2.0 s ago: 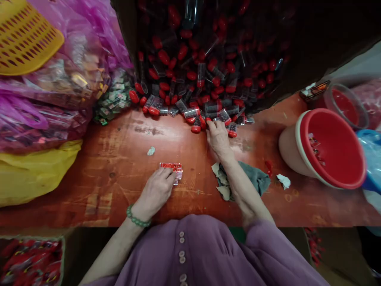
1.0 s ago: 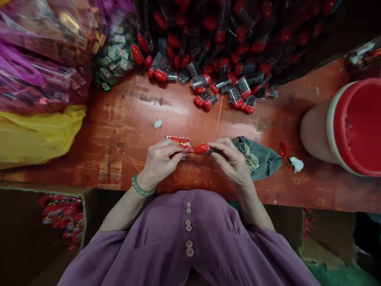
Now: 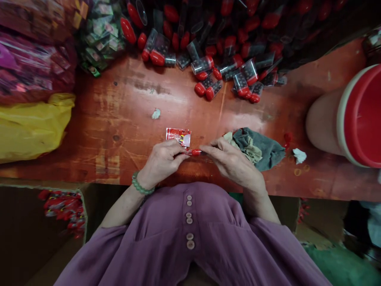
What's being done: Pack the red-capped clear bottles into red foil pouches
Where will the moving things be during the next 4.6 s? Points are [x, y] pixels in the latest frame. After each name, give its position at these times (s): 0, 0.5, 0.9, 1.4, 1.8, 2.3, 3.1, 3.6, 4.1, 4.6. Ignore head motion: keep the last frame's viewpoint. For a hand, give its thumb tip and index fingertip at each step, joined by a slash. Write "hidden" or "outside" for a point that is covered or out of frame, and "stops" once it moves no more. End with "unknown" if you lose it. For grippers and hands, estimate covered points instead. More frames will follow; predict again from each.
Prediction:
red-capped clear bottle: [199, 152] [195, 156] [194, 156] [193, 155] [192, 149] [191, 146] [192, 140] [193, 137] [197, 141] [201, 143]
red foil pouch: [183, 152] [181, 157] [182, 157] [184, 155] [178, 148] [175, 142] [178, 133] [178, 125] [176, 127] [186, 132]
left hand: [188, 154]/[189, 155] [190, 160]/[193, 159] [193, 160]/[195, 159] [189, 158]/[190, 154] [187, 152]/[185, 151] [185, 143]/[185, 140] [186, 138]/[189, 146] [189, 134]/[190, 133] [190, 135]/[187, 135] [198, 143]/[198, 141]
right hand: [211, 155]/[196, 148] [201, 157]/[190, 155] [198, 157]/[187, 155] [195, 155]/[185, 152] [194, 148]/[188, 145] [192, 146]/[188, 141] [196, 140]/[191, 135] [196, 137]/[192, 131] [193, 146]/[192, 135] [195, 148]/[198, 136]

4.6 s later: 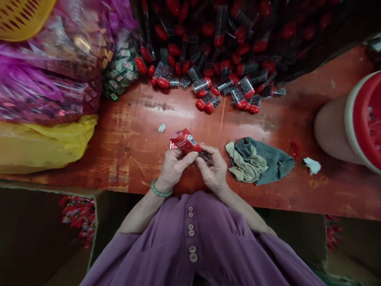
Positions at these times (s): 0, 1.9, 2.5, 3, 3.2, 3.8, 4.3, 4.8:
red-capped clear bottle: [201, 85] [203, 97] [200, 134] [202, 147] [202, 148] [204, 149] [201, 144] [198, 150]
right hand: [195, 158]/[197, 147] [212, 98]/[212, 101] [218, 136]/[222, 133] [210, 140]/[206, 134] [195, 169]/[199, 134] [202, 160]/[199, 133] [195, 155]/[201, 125] [190, 170]/[196, 132]

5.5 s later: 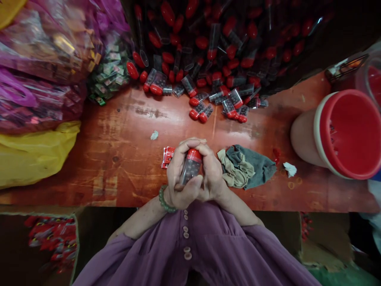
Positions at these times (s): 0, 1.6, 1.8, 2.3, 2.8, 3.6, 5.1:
red-capped clear bottle: [191, 167] [208, 161] [207, 161] [206, 161] [204, 161] [191, 160] [192, 177]
red foil pouch: [168, 156] [168, 156] [168, 156] [176, 157] [177, 157] [179, 159] [182, 178]
right hand: [179, 184]/[192, 145] [200, 162]/[203, 154] [199, 162]/[203, 155] [199, 161]/[200, 155] [196, 164]/[197, 154] [185, 162]/[183, 153] [189, 175]/[183, 170]

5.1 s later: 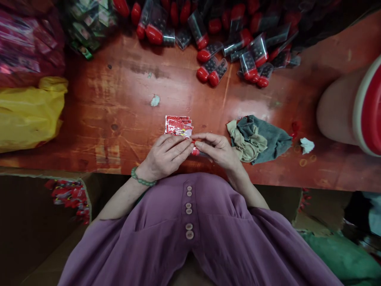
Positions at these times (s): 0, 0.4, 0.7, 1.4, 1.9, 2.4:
red-capped clear bottle: [197, 146] [199, 145] [191, 139] [183, 133] [179, 131] [174, 132]
red foil pouch: [186, 145] [184, 139] [174, 131] [152, 120] [148, 112] [140, 111]
left hand: [185, 152]/[197, 150] [191, 155]/[194, 140] [181, 145]/[183, 134] [174, 131]/[172, 129] [169, 125]/[173, 125] [171, 126]/[174, 123]
right hand: [194, 144]/[188, 139] [198, 133]/[192, 139] [195, 129]/[186, 131] [184, 142]/[181, 133] [182, 137]/[179, 128] [179, 138]/[176, 130]

